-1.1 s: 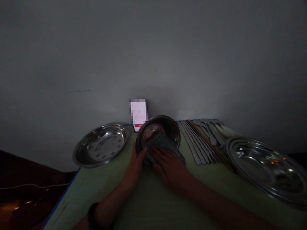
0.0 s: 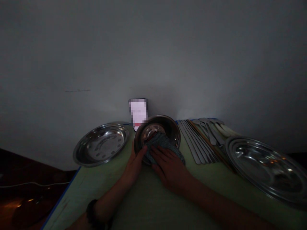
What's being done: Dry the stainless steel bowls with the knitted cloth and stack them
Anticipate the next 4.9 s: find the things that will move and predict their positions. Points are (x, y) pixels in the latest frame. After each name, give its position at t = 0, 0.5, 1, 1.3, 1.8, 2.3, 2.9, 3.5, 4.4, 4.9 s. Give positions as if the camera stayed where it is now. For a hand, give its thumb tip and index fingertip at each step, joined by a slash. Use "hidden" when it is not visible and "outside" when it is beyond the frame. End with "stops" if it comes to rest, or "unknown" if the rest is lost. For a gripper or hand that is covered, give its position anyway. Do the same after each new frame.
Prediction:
blue-green knitted cloth: (164, 148) (164, 148) (164, 148) (164, 148) (163, 148) (163, 148) (164, 147) (164, 147) (172, 141) (165, 146)
left hand: (146, 146)/(145, 140) (146, 145)/(143, 136) (145, 145)/(143, 136) (145, 144)/(143, 134) (145, 145)/(143, 133) (145, 145)/(144, 135) (145, 144)/(143, 135) (145, 144)/(141, 134) unknown
right hand: (153, 167)/(149, 152) (152, 167)/(149, 152) (153, 167)/(149, 152) (152, 167)/(149, 152) (153, 167)/(150, 152) (153, 167)/(149, 152) (153, 167)/(149, 152) (152, 168)/(149, 152) (161, 155)/(159, 146) (155, 167)/(151, 153)

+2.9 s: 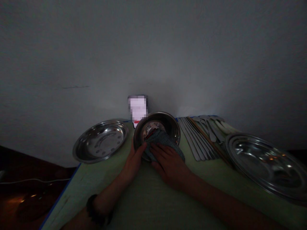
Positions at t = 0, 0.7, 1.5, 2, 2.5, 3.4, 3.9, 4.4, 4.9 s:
steel bowl with sticker: (157, 135) (157, 135) (155, 136) (154, 136) (153, 137) hidden hidden (144, 132) (160, 145)
blue-green knitted cloth: (163, 144) (163, 144) (172, 138) (164, 143) (163, 144) (161, 145) (163, 147) (159, 136) (170, 140)
right hand: (152, 163)/(149, 149) (152, 164)/(149, 149) (161, 152)/(159, 143) (154, 164)/(151, 150) (154, 161)/(150, 151) (160, 158)/(150, 156) (157, 162)/(150, 155) (165, 143)/(169, 138) (174, 138)/(175, 130)

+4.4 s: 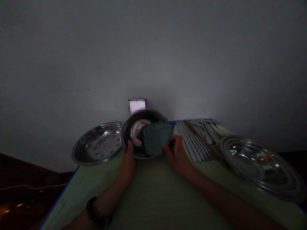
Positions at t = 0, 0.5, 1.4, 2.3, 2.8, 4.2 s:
steel bowl with sticker: (143, 134) (159, 147) (165, 136) (159, 135) (165, 137) (173, 142)
blue-green knitted cloth: (158, 138) (169, 142) (176, 120) (166, 117) (172, 117) (169, 122)
left hand: (131, 141)/(131, 134) (153, 160)/(142, 139) (156, 124)/(164, 110) (148, 119)/(154, 116) (156, 119)/(160, 122) (163, 131)/(160, 137)
right hand: (164, 145)/(168, 140) (173, 141)/(174, 133) (177, 114)/(175, 112) (167, 116)/(167, 105) (170, 113)/(173, 111) (181, 125)/(173, 125)

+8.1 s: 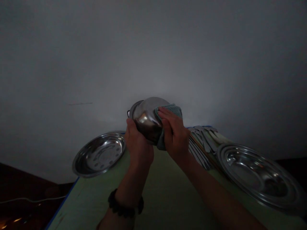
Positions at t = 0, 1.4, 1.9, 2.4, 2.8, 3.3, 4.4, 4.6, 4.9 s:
steel bowl with sticker: (151, 119) (152, 123) (135, 102) (188, 138) (204, 152) (205, 162) (221, 204) (243, 226) (306, 197)
blue-green knitted cloth: (168, 120) (180, 123) (177, 164) stops
stack of nested steel bowls: (260, 174) (260, 174) (260, 174) (255, 171) (266, 178) outside (239, 198) (266, 218) outside
left hand: (128, 118)/(139, 112) (123, 110)/(131, 118) (129, 109)/(132, 114) (193, 156)/(194, 156) (202, 171)/(209, 175) (201, 187)/(212, 192) (195, 184)/(188, 179) (209, 186)/(201, 180) (247, 164)/(252, 167)
right hand: (166, 122)/(156, 111) (180, 110)/(176, 118) (175, 134)/(171, 132) (243, 156)/(244, 144) (265, 164)/(261, 160) (298, 160)/(286, 152) (231, 168)/(222, 163) (253, 174)/(238, 168) outside/(288, 152)

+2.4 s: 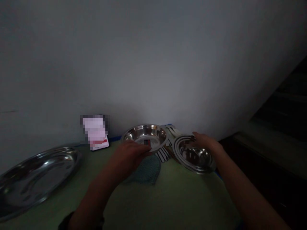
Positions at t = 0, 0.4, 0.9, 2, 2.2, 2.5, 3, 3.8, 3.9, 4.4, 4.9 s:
steel bowl with sticker: (144, 139) (158, 148) (156, 155) (171, 188) (182, 196) (212, 162) hidden hidden hidden hidden hidden
blue-green knitted cloth: (145, 171) (145, 171) (145, 171) (145, 171) (145, 171) (145, 171) (145, 171) (145, 171) (145, 171) (151, 166) (150, 147)
stack of nested steel bowls: (195, 154) (199, 157) (215, 155) (175, 176) (184, 182) (214, 152) (197, 152) (182, 157) stops
embossed shallow steel bowl: (36, 180) (36, 180) (36, 180) (36, 180) (36, 180) (36, 180) (36, 180) (39, 181) (36, 182) (49, 175) (109, 180)
left hand: (148, 153)/(150, 154) (156, 165)/(162, 166) (152, 177)/(161, 178) (151, 178)/(148, 176) (159, 175)/(156, 173) (186, 150)/(190, 152) (174, 146)/(174, 145) (61, 191)/(61, 192) (59, 194)/(59, 194) (53, 182)/(57, 181) (106, 208)/(109, 211)
right hand: (189, 145)/(191, 136) (200, 148)/(200, 145) (210, 140)/(207, 136) (179, 156)/(175, 154) (189, 156)/(183, 155) (214, 136)/(208, 136) (200, 141)/(198, 142) (110, 200)/(106, 189) (111, 199)/(106, 189) (123, 188)/(120, 176) (140, 138)/(142, 142)

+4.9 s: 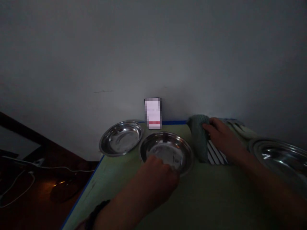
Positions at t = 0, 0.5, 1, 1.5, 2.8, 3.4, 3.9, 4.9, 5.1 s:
blue-green knitted cloth: (199, 135) (179, 147) (184, 154) (189, 111) (183, 108) (179, 110) (184, 109) (180, 112) (187, 108)
embossed shallow steel bowl: (166, 154) (170, 160) (180, 166) (176, 125) (167, 104) (168, 130) (168, 102) (164, 101) (171, 101)
left hand: (168, 176)/(169, 180) (159, 145)/(159, 131) (163, 142)/(166, 139) (162, 116)/(165, 101) (154, 105)/(153, 108) (155, 112)/(152, 125) (155, 104)/(153, 99) (146, 94)/(145, 89) (155, 98)/(154, 94)
right hand: (202, 123)/(202, 128) (183, 150)/(183, 151) (180, 152)/(180, 132) (184, 108)/(191, 108) (179, 110)/(180, 108) (178, 109)/(180, 111) (179, 110)/(177, 108) (177, 109)/(171, 114) (179, 112)/(178, 111)

